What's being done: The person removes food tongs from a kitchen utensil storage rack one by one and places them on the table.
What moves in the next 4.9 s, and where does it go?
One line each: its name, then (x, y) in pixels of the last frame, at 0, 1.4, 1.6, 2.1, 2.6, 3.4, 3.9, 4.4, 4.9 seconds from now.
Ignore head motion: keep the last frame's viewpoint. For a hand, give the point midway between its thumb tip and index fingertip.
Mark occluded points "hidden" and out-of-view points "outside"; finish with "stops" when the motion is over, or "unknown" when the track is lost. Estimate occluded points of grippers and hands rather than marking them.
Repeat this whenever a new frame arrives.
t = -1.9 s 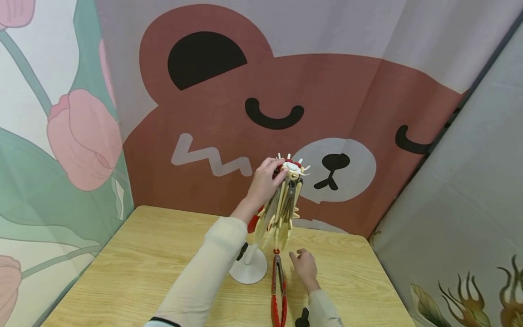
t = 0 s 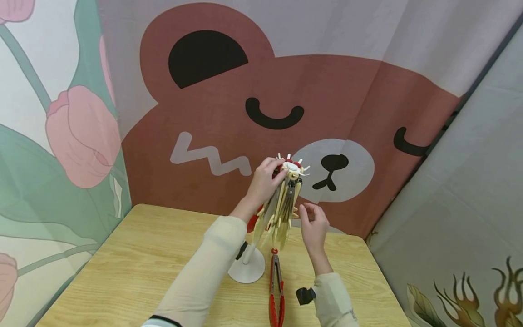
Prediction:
right hand: (304, 206) (291, 198) (291, 198) (294, 194) stops

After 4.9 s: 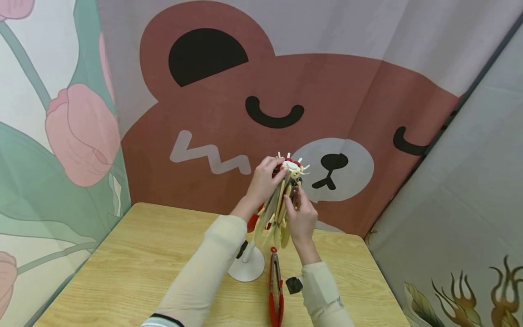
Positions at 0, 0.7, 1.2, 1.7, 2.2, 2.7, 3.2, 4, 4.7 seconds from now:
beige silicone-tipped tongs: (288, 211) (290, 212) (291, 215) (293, 219) (298, 225) (302, 230) (305, 236) (306, 246) (306, 255)
right hand: (294, 190) (296, 193) (298, 196) (301, 199) (304, 202) (308, 206) (313, 210) (313, 217) (309, 229)

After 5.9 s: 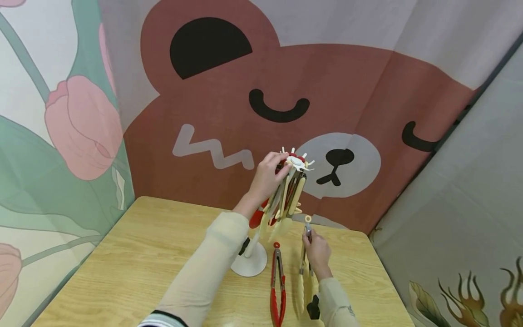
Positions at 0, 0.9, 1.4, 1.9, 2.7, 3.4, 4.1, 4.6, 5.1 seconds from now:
beige silicone-tipped tongs: (307, 268) (303, 279) (301, 281) (300, 283) (297, 285) stops
right hand: (308, 240) (302, 250) (300, 254) (298, 255) (295, 258) (293, 258) (293, 260) (297, 257) (302, 252)

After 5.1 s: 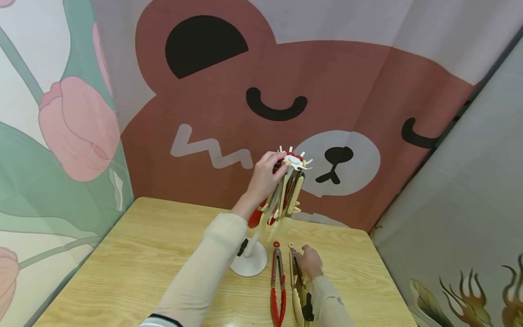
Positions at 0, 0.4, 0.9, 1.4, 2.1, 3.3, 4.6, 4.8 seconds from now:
right hand: (302, 252) (306, 245) (308, 243) (314, 237) (316, 236) (318, 226) (305, 199) (303, 196)

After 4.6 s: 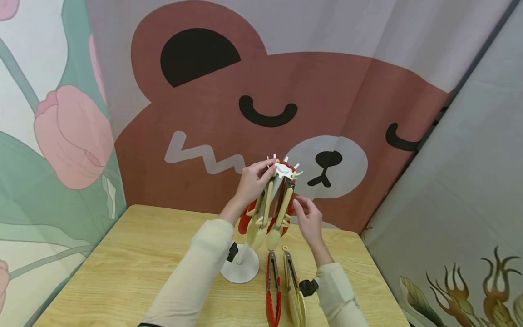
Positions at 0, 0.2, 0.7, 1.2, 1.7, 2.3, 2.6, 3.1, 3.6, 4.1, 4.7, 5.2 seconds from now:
beige silicone-tipped tongs: (281, 213) (281, 213) (282, 212) (281, 212) (281, 211) (284, 210) (284, 209) (285, 209) (288, 209) (291, 210) (295, 211) (297, 212)
right hand: (297, 200) (295, 198) (290, 197) (290, 197) (290, 196) (292, 193) (292, 193) (293, 193) (297, 191) (299, 190) (302, 191) (306, 193)

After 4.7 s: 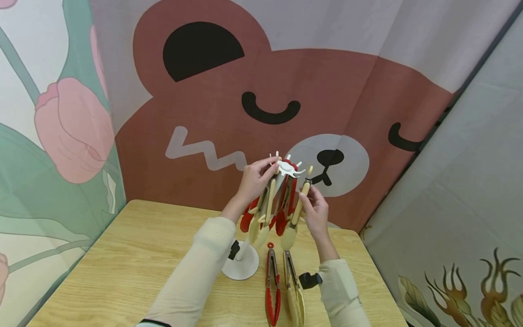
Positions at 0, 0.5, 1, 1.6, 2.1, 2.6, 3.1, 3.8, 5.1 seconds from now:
beige silicone-tipped tongs: (298, 210) (301, 211) (305, 212) (310, 215) (312, 221) (315, 227) (316, 232) (319, 240) (322, 251)
right hand: (304, 190) (308, 192) (311, 195) (315, 199) (319, 203) (321, 207) (322, 211) (322, 215) (322, 229)

